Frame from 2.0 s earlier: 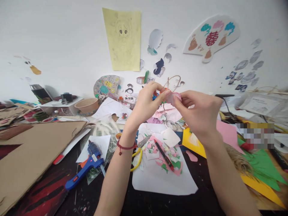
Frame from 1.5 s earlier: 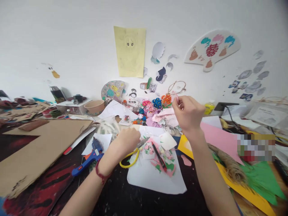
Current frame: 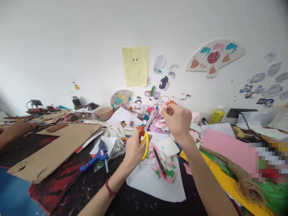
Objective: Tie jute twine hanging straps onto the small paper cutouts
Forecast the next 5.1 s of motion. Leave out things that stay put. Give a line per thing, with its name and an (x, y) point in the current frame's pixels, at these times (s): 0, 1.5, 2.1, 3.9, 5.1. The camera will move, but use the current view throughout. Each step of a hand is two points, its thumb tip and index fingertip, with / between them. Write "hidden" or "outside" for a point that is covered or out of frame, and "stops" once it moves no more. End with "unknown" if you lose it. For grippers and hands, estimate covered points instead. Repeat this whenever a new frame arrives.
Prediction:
scissors with red and yellow handles: (146, 130) (137, 158) (133, 156) stops
pink paper cutout with twine loop: (163, 109) (166, 113) (170, 113) (194, 150) (194, 150)
left hand: (149, 135)/(145, 138) (135, 160)/(133, 159) (146, 126)/(151, 130) (148, 112)/(148, 116) (208, 147)/(203, 144)
right hand: (164, 107)/(164, 113) (165, 108)/(172, 117) (166, 107)/(177, 117) (214, 135)/(215, 134) unknown

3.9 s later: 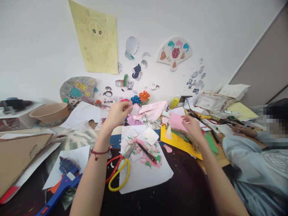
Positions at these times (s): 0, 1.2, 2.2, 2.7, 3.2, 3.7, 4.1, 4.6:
bundle of jute twine: (192, 140) hidden (195, 140) (192, 140) (191, 140) (192, 142) (195, 144) (212, 135)
left hand: (132, 108)/(132, 112) (182, 129)/(178, 128) (166, 118)/(165, 121) (162, 121)/(161, 119) (189, 126)/(186, 133) (174, 117)/(170, 119) (173, 114)/(172, 114) (181, 127)/(179, 122)

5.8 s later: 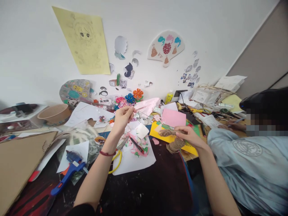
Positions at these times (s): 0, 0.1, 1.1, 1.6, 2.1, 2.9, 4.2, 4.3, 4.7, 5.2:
scissors with red and yellow handles: (118, 154) (118, 154) (118, 154) (118, 154) (118, 154) (106, 151) (147, 131) (146, 131) (147, 133) (150, 133)
bundle of jute twine: (175, 141) (178, 140) (166, 141) stops
length of jute twine: hidden hidden (132, 154) (129, 156) (128, 159) (129, 156) (125, 155) stops
left hand: (135, 106)/(136, 113) (135, 112)/(135, 119) (127, 153)/(130, 158) unknown
right hand: (174, 134)/(174, 135) (180, 128)/(177, 130) (141, 151)/(138, 153) (124, 152)/(122, 155) (120, 155)/(121, 156) (125, 153)/(123, 155) (120, 152)/(118, 156) stops

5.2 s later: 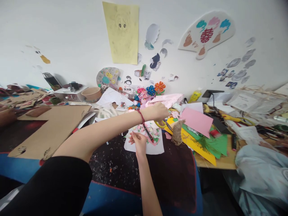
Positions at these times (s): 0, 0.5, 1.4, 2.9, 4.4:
scissors with red and yellow handles: (163, 124) (162, 123) (156, 123) (126, 123) (122, 127)
bundle of jute twine: (177, 133) (177, 133) (177, 133) (171, 128) (194, 136)
length of jute twine: (136, 136) (136, 136) (134, 137) (161, 146) (145, 112)
left hand: (162, 125)/(162, 117) (159, 124)/(159, 117) (154, 127)/(153, 120) (126, 121)/(121, 125) (133, 111)/(131, 114)
right hand: (132, 131)/(130, 134) (132, 131)/(131, 134) (129, 132)/(128, 136) (167, 132)/(167, 133) (158, 112)/(159, 115)

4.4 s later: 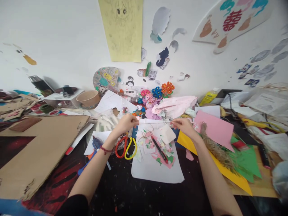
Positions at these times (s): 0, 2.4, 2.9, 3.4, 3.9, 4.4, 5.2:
length of jute twine: (154, 123) (157, 167) (145, 163) (157, 161) (166, 134) (164, 101) (171, 99)
right hand: (170, 122)/(170, 125) (171, 164)/(172, 162) (155, 153)/(156, 154) (166, 160)/(166, 157) (174, 134)/(178, 135) (187, 91)/(181, 97) (171, 96)/(171, 96)

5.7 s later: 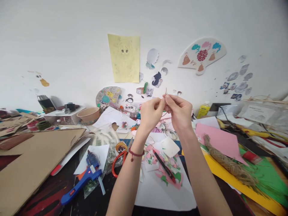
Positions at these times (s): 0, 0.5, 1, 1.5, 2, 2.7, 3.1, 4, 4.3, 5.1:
length of jute twine: (166, 104) (166, 105) (166, 105) (166, 110) (166, 110) (167, 109) (166, 111) (164, 116) (163, 115) (167, 113)
left hand: (165, 98)/(163, 111) (165, 101)/(163, 108) (165, 99)/(163, 101) (167, 104)/(160, 106) (170, 108)/(161, 109) (165, 100)/(161, 104) (163, 97)/(159, 101) (168, 97)/(160, 101) (169, 98)/(162, 101) (171, 103)/(163, 104)
right hand: (165, 96)/(164, 96) (165, 98)/(165, 98) (161, 102)/(161, 103) (164, 107)/(161, 103) (163, 103)/(163, 104) (169, 97)/(168, 98) (169, 96)/(167, 97) (164, 103)/(161, 105) (164, 103)/(162, 106) (165, 102)/(164, 104)

